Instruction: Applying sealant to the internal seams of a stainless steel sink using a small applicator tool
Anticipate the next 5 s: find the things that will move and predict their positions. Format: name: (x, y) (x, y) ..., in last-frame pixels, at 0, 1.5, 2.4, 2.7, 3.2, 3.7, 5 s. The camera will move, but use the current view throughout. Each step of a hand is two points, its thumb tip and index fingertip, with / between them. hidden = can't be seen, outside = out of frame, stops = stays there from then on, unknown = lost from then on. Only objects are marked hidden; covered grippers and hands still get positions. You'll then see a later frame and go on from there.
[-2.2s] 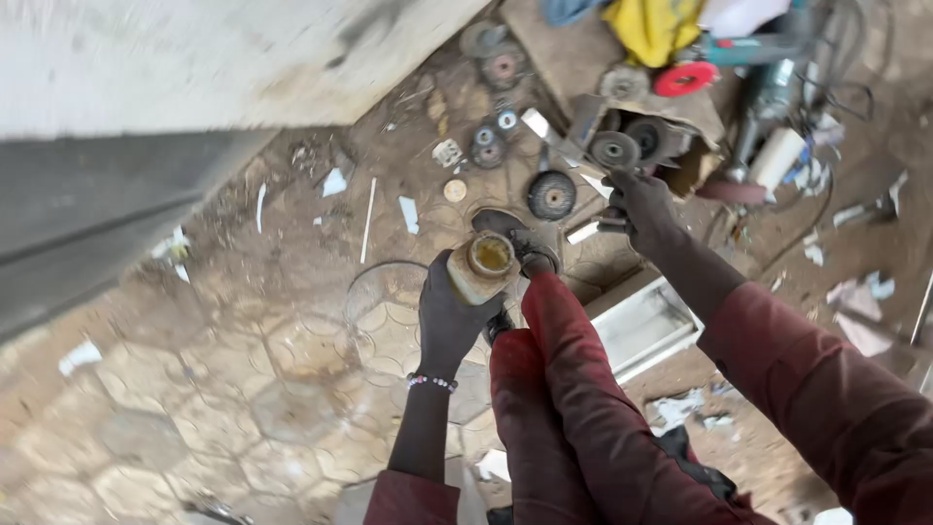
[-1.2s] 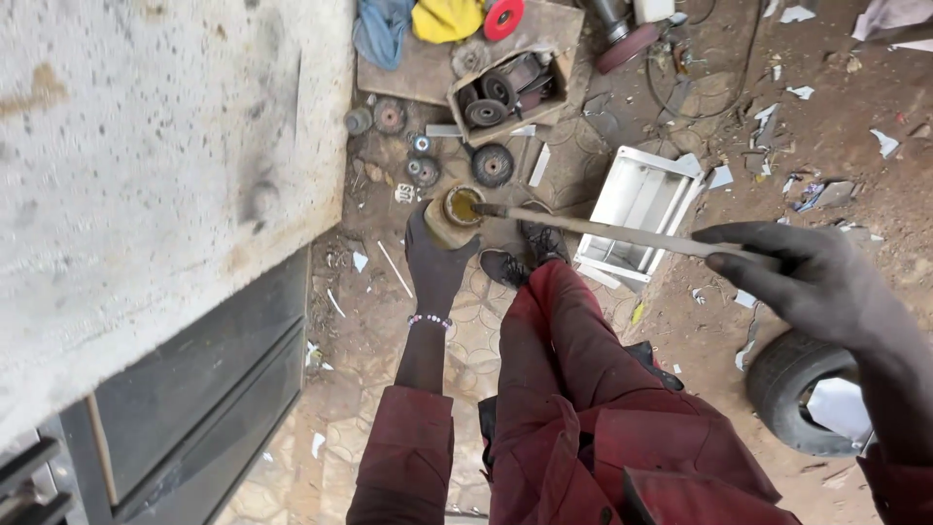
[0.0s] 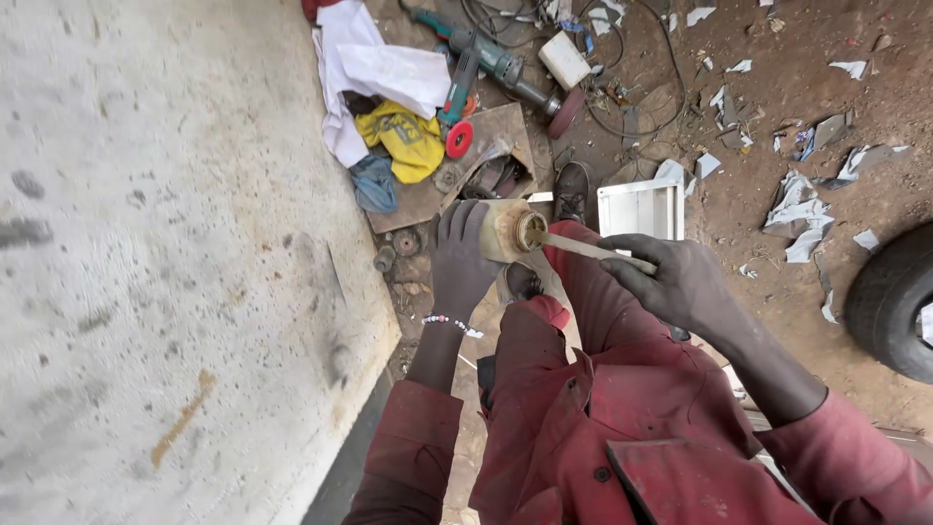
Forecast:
small open plastic jar of yellowish paste: (509, 230) outside outside outside outside outside outside
long thin metal applicator strip: (583, 248) outside outside outside outside outside outside
left hand: (506, 251)/(487, 206) outside outside outside outside outside outside
right hand: (613, 265)/(605, 247) outside outside outside outside outside outside

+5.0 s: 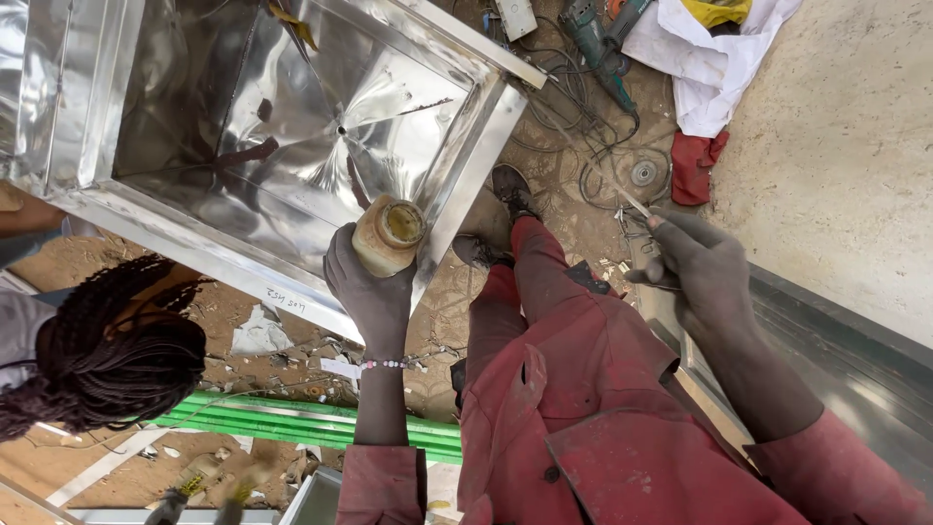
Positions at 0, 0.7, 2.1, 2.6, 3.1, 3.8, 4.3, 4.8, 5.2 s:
small open plastic jar of yellowish paste: (388, 235) (359, 259) (334, 172) (336, 188) (296, 130) (294, 158) (304, 156) (300, 143) (289, 148)
long thin metal applicator strip: (601, 171) (541, 214) (463, 191) (480, 211) (401, 301) (358, 301) (361, 298) (483, 225) (485, 187)
left hand: (416, 245)/(352, 224) (387, 279)/(327, 239) (349, 202)/(315, 130) (353, 223)/(322, 153) (314, 165)/(278, 85) (303, 187)/(279, 118) (305, 175)/(286, 117) (305, 174)/(278, 104) (293, 179)/(264, 108)
right hand: (646, 222)/(648, 208) (557, 274)/(536, 266) (457, 252)/(455, 245) (467, 271)/(461, 265) (444, 438)/(453, 410) (368, 368)/(388, 344) (377, 371)/(388, 348) (483, 305)/(493, 292) (487, 248)/(502, 239)

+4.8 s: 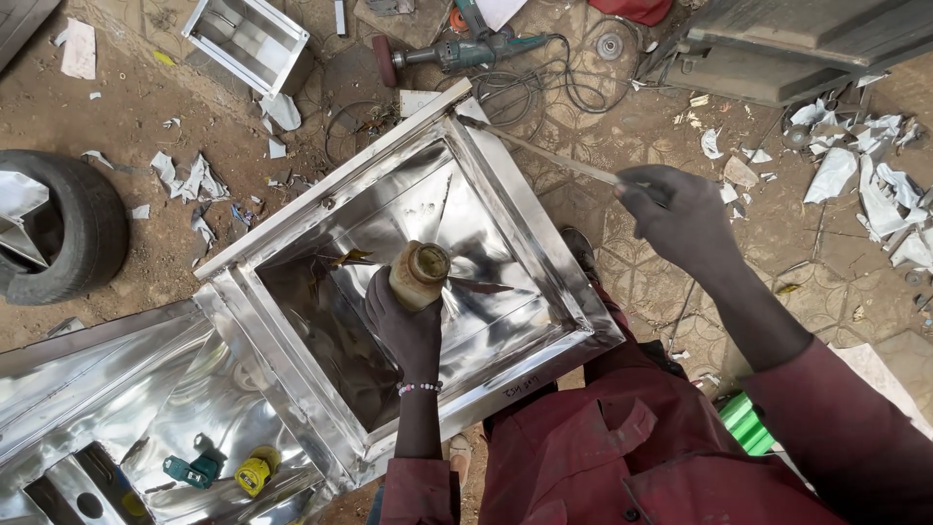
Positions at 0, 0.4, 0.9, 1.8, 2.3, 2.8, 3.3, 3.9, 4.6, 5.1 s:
small open plastic jar of yellowish paste: (418, 274) (418, 287) (413, 286) (411, 283) (397, 303) (383, 324) (385, 319) (386, 319) (381, 316) (381, 309)
long thin metal applicator strip: (551, 156) (523, 145) (541, 133) (517, 169) (415, 224) (389, 218) (386, 216) (376, 224) (389, 215) (390, 224)
left hand: (441, 288)/(387, 268) (440, 301)/(385, 282) (435, 297)/(379, 279) (435, 294)/(381, 278) (420, 314)/(362, 301) (405, 334)/(351, 324) (408, 327)/(353, 317) (410, 326)/(353, 315) (403, 322)/(347, 314) (405, 316)/(347, 308)
right hand: (621, 191)/(616, 179) (575, 168)/(575, 152) (603, 164)/(598, 155) (585, 200)/(580, 184) (472, 247)/(468, 232) (447, 228)/(447, 227) (442, 226)/(441, 225) (427, 239)/(433, 232) (448, 229)/(450, 222) (449, 241)/(446, 231)

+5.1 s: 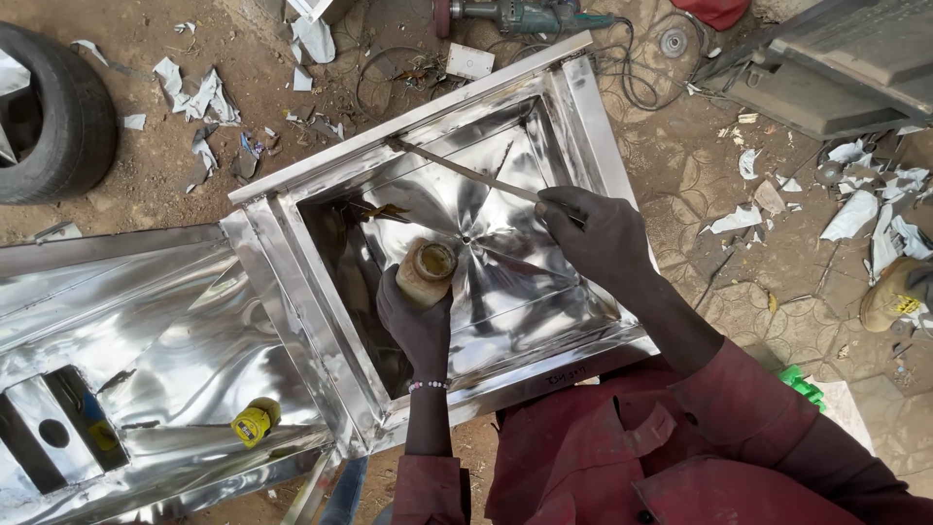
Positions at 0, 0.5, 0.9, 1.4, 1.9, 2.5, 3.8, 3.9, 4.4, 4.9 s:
small open plastic jar of yellowish paste: (427, 271) (405, 284) (410, 302) (411, 294) (390, 295) (424, 296) (379, 368) (376, 365) (373, 353) (367, 355)
long thin metal applicator strip: (481, 178) (368, 227) (346, 207) (335, 218) (534, 256) (489, 306) (342, 219) (323, 218) (321, 222) (328, 217)
left hand: (451, 283)/(392, 264) (432, 288)/(369, 282) (433, 306)/(377, 299) (439, 297)/(381, 286) (420, 296)/(356, 293) (442, 305)/(400, 289) (407, 366)/(341, 375) (403, 364)/(339, 371) (402, 349)/(334, 354) (398, 353)/(329, 360)
right hand: (547, 208)/(541, 197) (434, 239)/(433, 224) (399, 218)/(403, 211) (384, 244)/(379, 223) (629, 264)/(609, 236) (518, 321)/(506, 292) (392, 228)/(394, 214) (378, 229)/(382, 214) (377, 232)/(382, 217) (387, 228)/(389, 212)

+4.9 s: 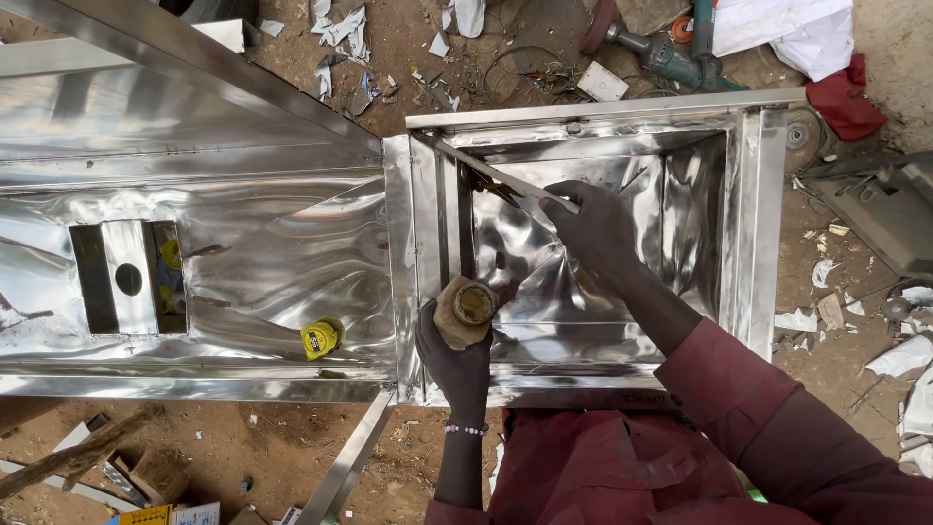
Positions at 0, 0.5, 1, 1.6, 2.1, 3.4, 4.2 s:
small open plastic jar of yellowish paste: (465, 312) (461, 312) (468, 316) (453, 321) (450, 325) (439, 321) (476, 297)
long thin metal applicator strip: (493, 172) (519, 176) (515, 186) (495, 185) (522, 184) (508, 190) (635, 187)
left hand: (492, 321)/(430, 304) (488, 323)/(427, 302) (494, 324)/(434, 301) (482, 329)/(421, 308) (480, 334)/(417, 312) (471, 330)/(407, 310) (515, 301)/(453, 270)
right hand: (546, 201)/(547, 188) (568, 206)/(570, 197) (556, 217)/(557, 209) (535, 217)/(539, 208) (565, 219)/(568, 208) (546, 221)/(553, 209) (683, 230)/(687, 221)

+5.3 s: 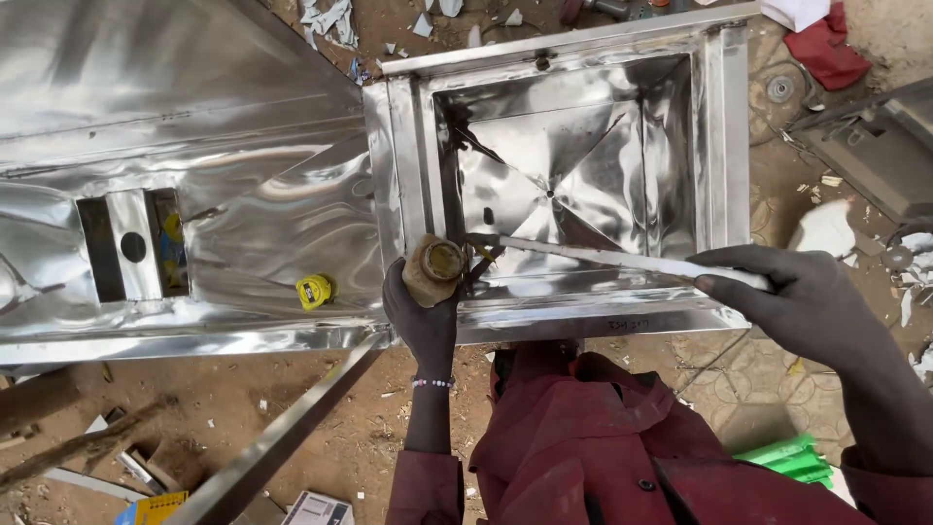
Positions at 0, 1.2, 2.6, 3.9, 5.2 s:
small open plastic jar of yellowish paste: (433, 270) (500, 392) (419, 415) (403, 406) (397, 410)
long thin metal applicator strip: (620, 260) (566, 443) (505, 370) (491, 387) (495, 375)
left hand: (465, 279)/(401, 262) (520, 399)/(477, 384) (438, 422)/(391, 410) (425, 415)/(374, 402) (420, 420)/(366, 404)
right hand: (706, 288)/(695, 266) (618, 489)/(603, 455) (552, 401)/(555, 385) (532, 425)/(537, 411) (545, 411)/(539, 400)

